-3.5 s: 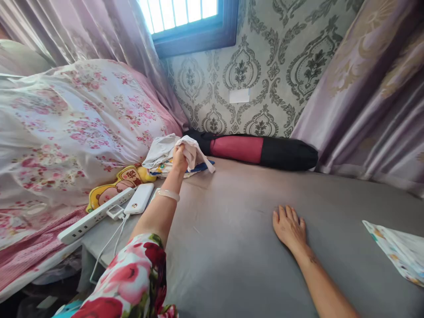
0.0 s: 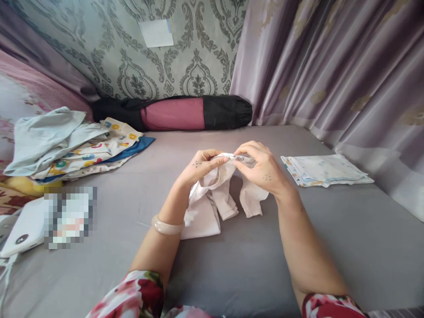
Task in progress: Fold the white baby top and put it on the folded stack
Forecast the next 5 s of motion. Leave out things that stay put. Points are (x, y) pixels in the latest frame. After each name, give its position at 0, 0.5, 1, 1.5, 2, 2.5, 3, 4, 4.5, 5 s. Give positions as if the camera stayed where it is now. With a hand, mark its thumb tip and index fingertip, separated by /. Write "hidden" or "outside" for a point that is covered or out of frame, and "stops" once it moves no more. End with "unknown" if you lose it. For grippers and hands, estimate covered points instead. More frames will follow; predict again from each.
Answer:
white long-sleeved baby top: (221, 189) (221, 189) (220, 190) (219, 188) (221, 187) (218, 182) (212, 175) (212, 134) (214, 125) (211, 142)
left hand: (229, 159)/(229, 161) (225, 158)/(228, 161) (220, 157)/(229, 157) (221, 153)/(221, 146) (215, 184)/(211, 176) (198, 157)/(192, 165) (168, 137)/(166, 141) (135, 60)/(138, 72) unknown
right hand: (238, 161)/(235, 157) (235, 161)/(236, 163) (232, 164)/(237, 164) (239, 155)/(236, 153) (247, 148)/(247, 145) (250, 157)/(246, 154) (256, 138)/(252, 137) (285, 66)/(280, 85) (274, 71)/(269, 86) (276, 76)/(273, 93)

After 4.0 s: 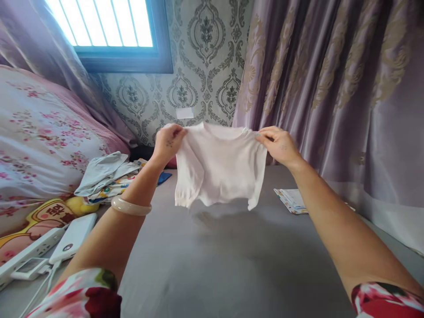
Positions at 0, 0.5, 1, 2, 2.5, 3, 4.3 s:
white long-sleeved baby top: (221, 166) (220, 163) (220, 170) (222, 171) (223, 181) (225, 172) (219, 224)
right hand: (251, 138)/(253, 144) (250, 137)/(250, 143) (249, 142)/(250, 147) (254, 146)/(256, 148) (253, 143)/(254, 145) (254, 141)/(252, 144) (246, 177)/(245, 177)

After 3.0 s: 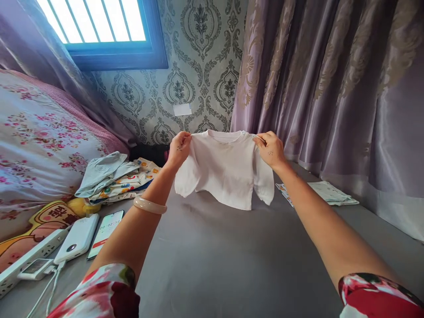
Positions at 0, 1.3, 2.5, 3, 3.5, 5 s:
white long-sleeved baby top: (224, 169) (220, 222) (219, 219) (218, 216) (217, 216) (217, 211)
left hand: (192, 138)/(193, 140) (186, 175)/(190, 174) (197, 182)/(197, 182) (198, 181)/(198, 182) (192, 188)/(188, 184) (196, 211)/(196, 206)
right hand: (254, 136)/(252, 139) (246, 173)/(245, 174) (234, 182)/(234, 183) (233, 181)/(233, 182) (244, 184)/(243, 180) (277, 183)/(275, 181)

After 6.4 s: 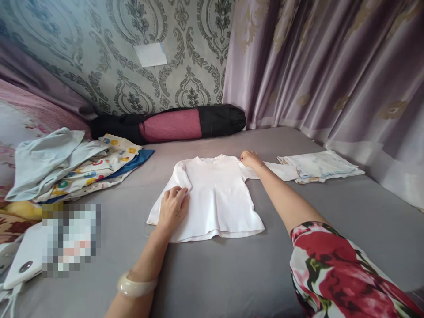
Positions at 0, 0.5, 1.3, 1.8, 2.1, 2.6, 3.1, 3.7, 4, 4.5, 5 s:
left hand: (187, 197)/(188, 190) (186, 196)/(188, 190) (171, 191)/(174, 189) (158, 196)/(157, 194) (160, 197)/(157, 197) (165, 201)/(157, 203) (163, 208)/(154, 210) (131, 179)/(130, 176) (125, 169)/(129, 166) (132, 172)/(133, 168) (143, 178)/(138, 170)
right hand: (240, 159)/(240, 156) (247, 160)/(242, 158) (225, 168)/(230, 160) (217, 165)/(223, 157) (217, 165)/(223, 157) (195, 173)/(195, 164) (188, 171)/(186, 165) (180, 174)/(184, 166) (177, 178)/(184, 166) (173, 181)/(183, 166) (177, 180)/(183, 167)

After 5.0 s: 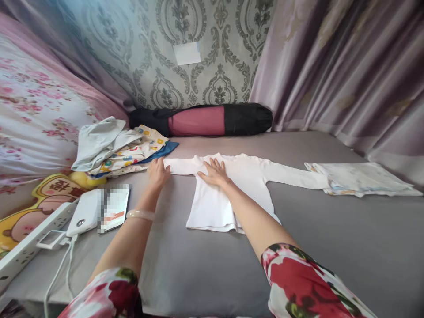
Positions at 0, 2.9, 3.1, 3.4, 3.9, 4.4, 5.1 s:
left hand: (169, 167)/(165, 160) (195, 221)/(180, 224) (193, 218)/(183, 219) (216, 199)/(217, 193) (219, 197)/(212, 184) (229, 188)/(225, 179) (228, 164)/(222, 157)
right hand: (198, 172)/(204, 162) (279, 227)/(294, 230) (280, 226)/(297, 233) (255, 198)/(253, 198) (246, 197)/(252, 183) (236, 189)/(240, 178) (236, 163)/(241, 156)

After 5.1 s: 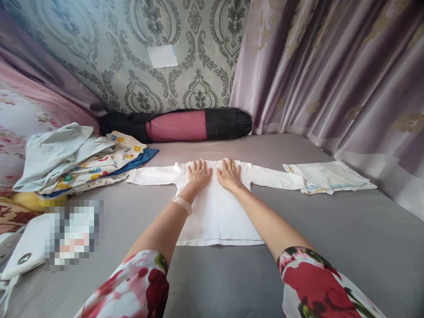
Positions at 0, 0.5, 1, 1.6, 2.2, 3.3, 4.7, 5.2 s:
left hand: (211, 169)/(205, 162) (210, 169)/(206, 164) (211, 171)/(210, 168) (210, 171)/(210, 168) (216, 173)/(219, 169) (249, 180)/(244, 168) unknown
right hand: (219, 168)/(224, 161) (222, 170)/(226, 163) (240, 175)/(236, 175) (287, 169)/(282, 168) (298, 181)/(297, 175) (295, 153)/(293, 154) (243, 137)/(240, 140) (235, 144)/(232, 145)

